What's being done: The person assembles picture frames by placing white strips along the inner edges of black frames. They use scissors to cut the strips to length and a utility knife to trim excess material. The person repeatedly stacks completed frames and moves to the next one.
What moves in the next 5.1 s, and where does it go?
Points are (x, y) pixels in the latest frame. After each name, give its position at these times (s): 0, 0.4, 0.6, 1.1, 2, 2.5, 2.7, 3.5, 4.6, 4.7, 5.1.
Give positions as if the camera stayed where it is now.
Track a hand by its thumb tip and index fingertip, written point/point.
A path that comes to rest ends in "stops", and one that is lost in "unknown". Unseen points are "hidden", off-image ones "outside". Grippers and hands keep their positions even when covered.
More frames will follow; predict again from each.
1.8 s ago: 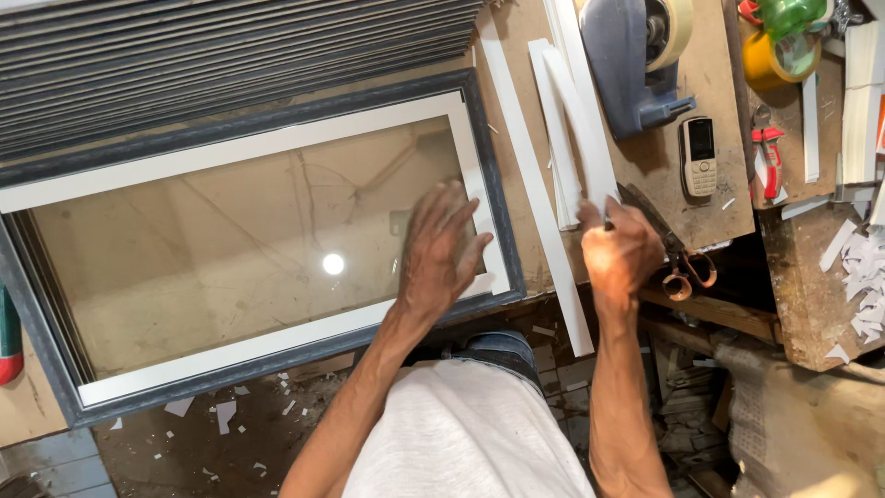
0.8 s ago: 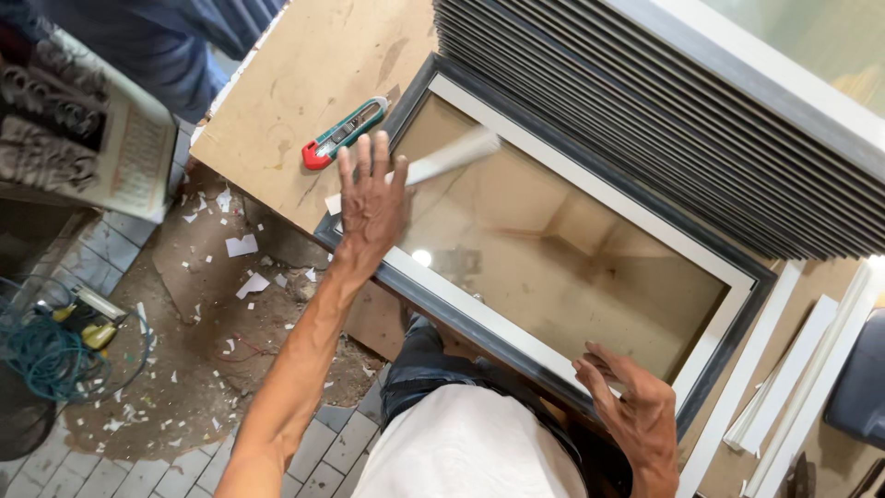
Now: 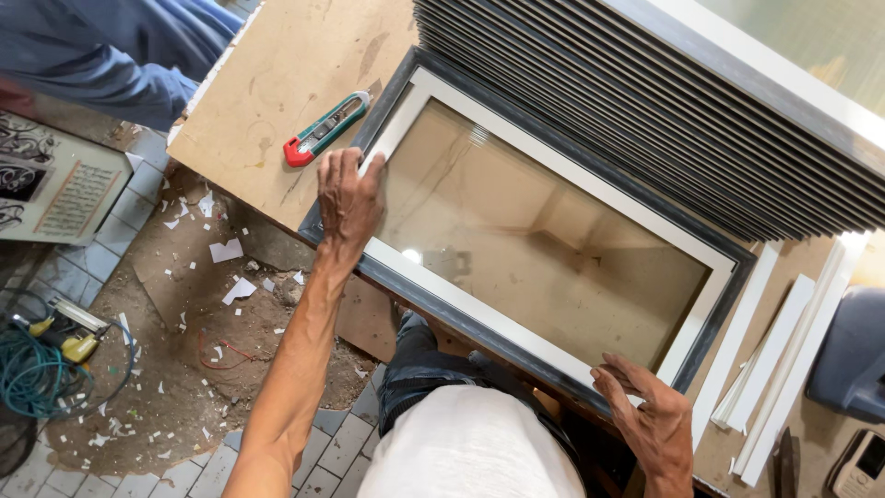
piece of clear tape: hidden hidden hidden hidden outside (872, 385) (824, 346) (800, 301) (743, 265) stops
left hand: (376, 167)/(377, 154) (391, 165)/(384, 158) (449, 211)/(448, 197) (708, 399)/(747, 379) (733, 373)/(780, 358) (846, 405)/(842, 379) (826, 364)/(818, 360) (721, 316)/(738, 271) (722, 315)/(725, 260) (722, 315)/(725, 260) (723, 311)/(735, 265)
right hand: (604, 375)/(610, 355) (665, 402)/(677, 387) outside outside outside/(882, 457) outside outside/(837, 375) (807, 315)/(810, 309) (776, 277)/(753, 267) (774, 275)/(754, 263) (771, 272)/(757, 255)

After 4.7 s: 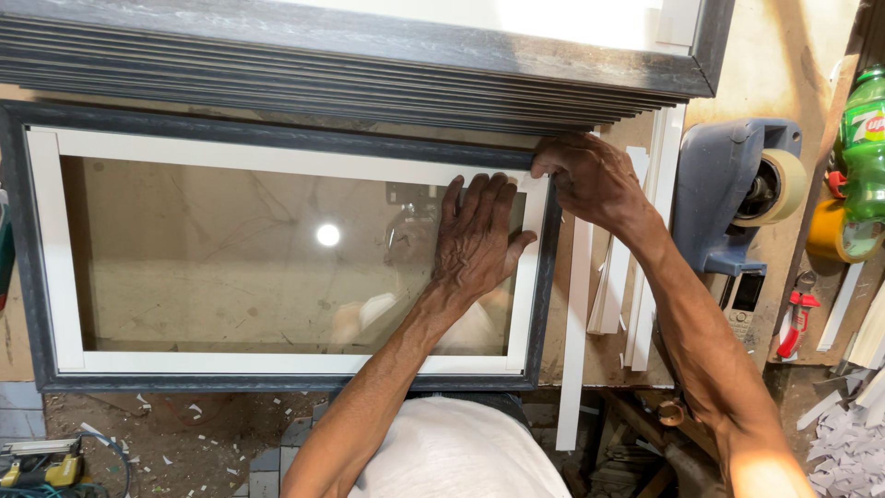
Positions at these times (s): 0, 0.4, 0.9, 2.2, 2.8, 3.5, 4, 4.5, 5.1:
piece of clear tape: hidden hidden hidden hidden (741, 276) (686, 398) (591, 463) (548, 422) (498, 414)
left hand: (534, 242)/(509, 185) (533, 238)/(521, 185) (533, 241)/(523, 181) (537, 249)/(534, 161) (586, 334)/(599, 316) (675, 436)/(689, 414) (566, 473)/(579, 478) (544, 415)/(543, 403) (458, 394)/(494, 375)
right hand: (570, 172)/(542, 170) (561, 174)/(535, 165) (628, 229)/(626, 196) (752, 248)/(745, 249) (741, 279)/(736, 276) (756, 448)/(699, 421) (653, 473)/(608, 409) (556, 432)/(555, 413) (502, 432)/(500, 413)

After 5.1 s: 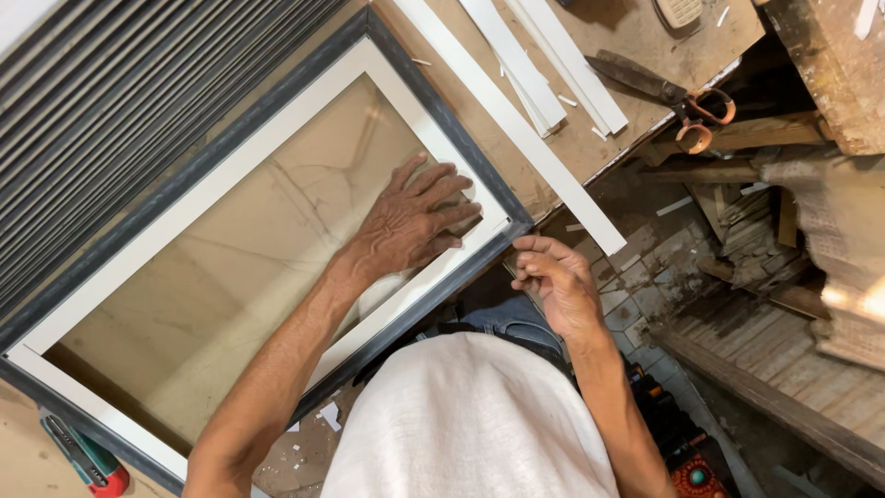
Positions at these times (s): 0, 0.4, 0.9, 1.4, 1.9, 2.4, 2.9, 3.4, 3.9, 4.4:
piece of clear tape: (510, 245) (499, 237) (489, 230) (481, 233) hidden hidden hidden hidden hidden hidden
piece of clear tape: hidden hidden hidden hidden hidden hidden outside outside (463, 120) (217, 434)
left hand: (458, 254)/(476, 212) (460, 254)/(479, 209) (458, 248)/(487, 228) (470, 239)/(479, 230) (496, 216)/(486, 199) (510, 221)/(483, 190) (534, 230)/(512, 200) (569, 265)/(549, 231) (460, 227)/(440, 205) (227, 428)/(233, 418)
right hand: (528, 259)/(518, 247) (512, 260)/(502, 245) (506, 254)/(495, 243) (574, 307)/(573, 287) (638, 245)/(636, 224) outside outside outside (607, 74)/(552, 96) (196, 435)/(190, 436)

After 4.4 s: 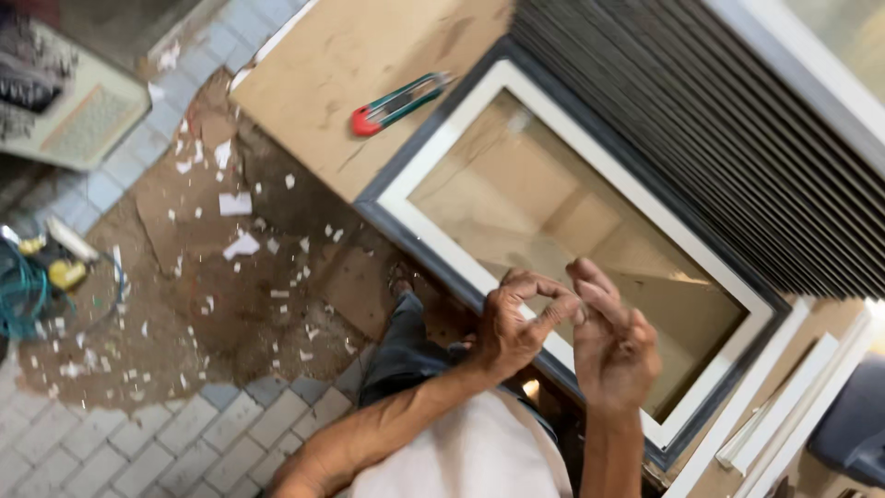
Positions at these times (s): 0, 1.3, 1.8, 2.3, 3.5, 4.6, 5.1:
piece of clear tape: (577, 302) (340, 212) (346, 218) (346, 221) (348, 214) (380, 210) hidden
left hand: (572, 304)/(564, 299) (336, 210)/(343, 222) (339, 218)/(346, 229) (337, 223)/(344, 235) (353, 225)/(343, 235) (359, 202)/(359, 188) (375, 196)/(369, 175)
right hand: (631, 316)/(592, 289) (365, 219)/(350, 174) (365, 223)/(351, 181) (355, 214)/(351, 186) (356, 213)/(358, 198) (362, 215)/(371, 180) (360, 211)/(378, 168)

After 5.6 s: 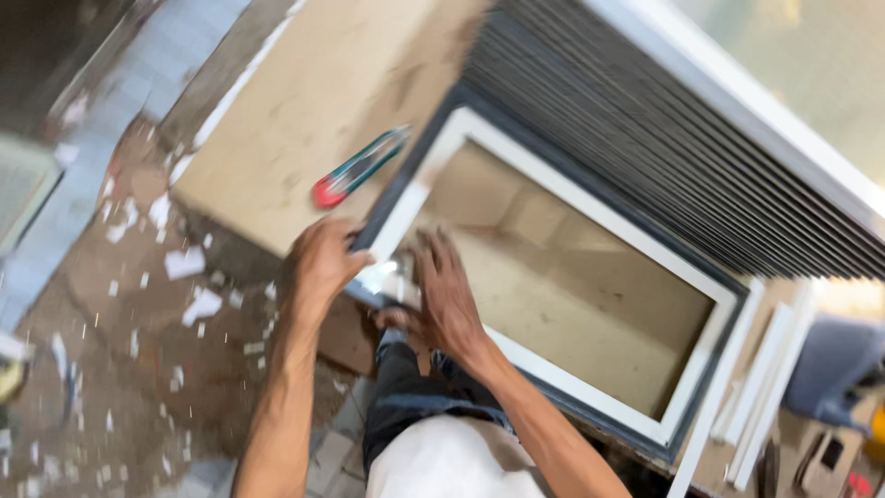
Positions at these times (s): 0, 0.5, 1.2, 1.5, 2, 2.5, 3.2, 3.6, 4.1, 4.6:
piece of clear tape: hidden hidden (827, 394) (814, 416) (844, 447) (708, 330) (429, 121) (467, 135) (481, 137) (490, 122)
left hand: (366, 264)/(354, 233) (468, 289)/(473, 258) (711, 426)/(734, 404) (732, 442)/(759, 424) (752, 475)/(770, 450) (706, 355)/(715, 332) (415, 118)/(406, 110) (457, 139)/(457, 136) (479, 116)/(480, 123) (490, 101)/(485, 82)
right hand: (378, 320)/(407, 248) outside/(882, 442) (830, 409)/(826, 409) (811, 420)/(804, 422) (867, 478)/(848, 457) (748, 379)/(694, 343) (458, 200)/(480, 158) (448, 201)/(471, 157) stops

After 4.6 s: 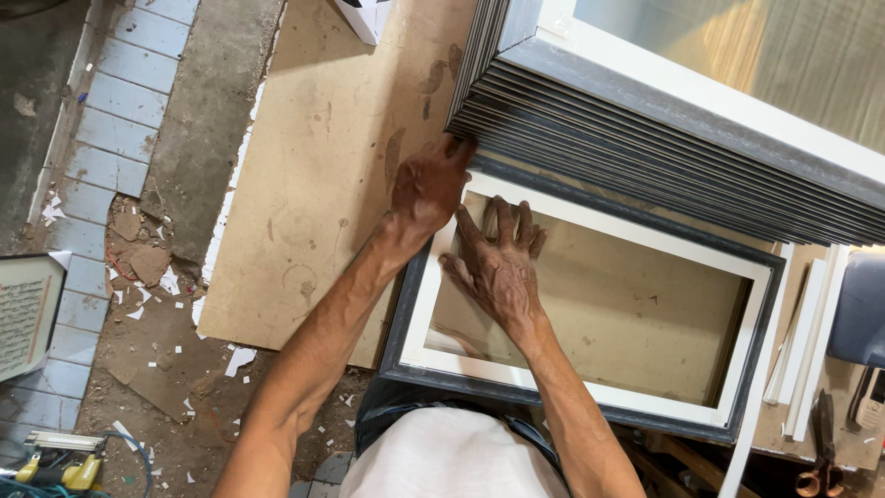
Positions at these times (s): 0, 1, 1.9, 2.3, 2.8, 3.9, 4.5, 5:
short white strip: (431, 274) (431, 274) (431, 274) (431, 274) (447, 280) outside outside hidden
black picture frame with glass: (584, 297) (584, 297) (584, 297) (584, 297) (598, 332) outside outside (868, 5)
left hand: (466, 157)/(456, 141) (457, 187)/(476, 160) (525, 338)/(517, 319) (483, 332)/(477, 317) (405, 297)/(386, 292) outside outside (670, 133)/(659, 105)
right hand: (442, 262)/(458, 211) (442, 260)/(458, 205) (870, 407)/(882, 396) (789, 421)/(797, 406) (747, 419)/(756, 405) outside outside outside

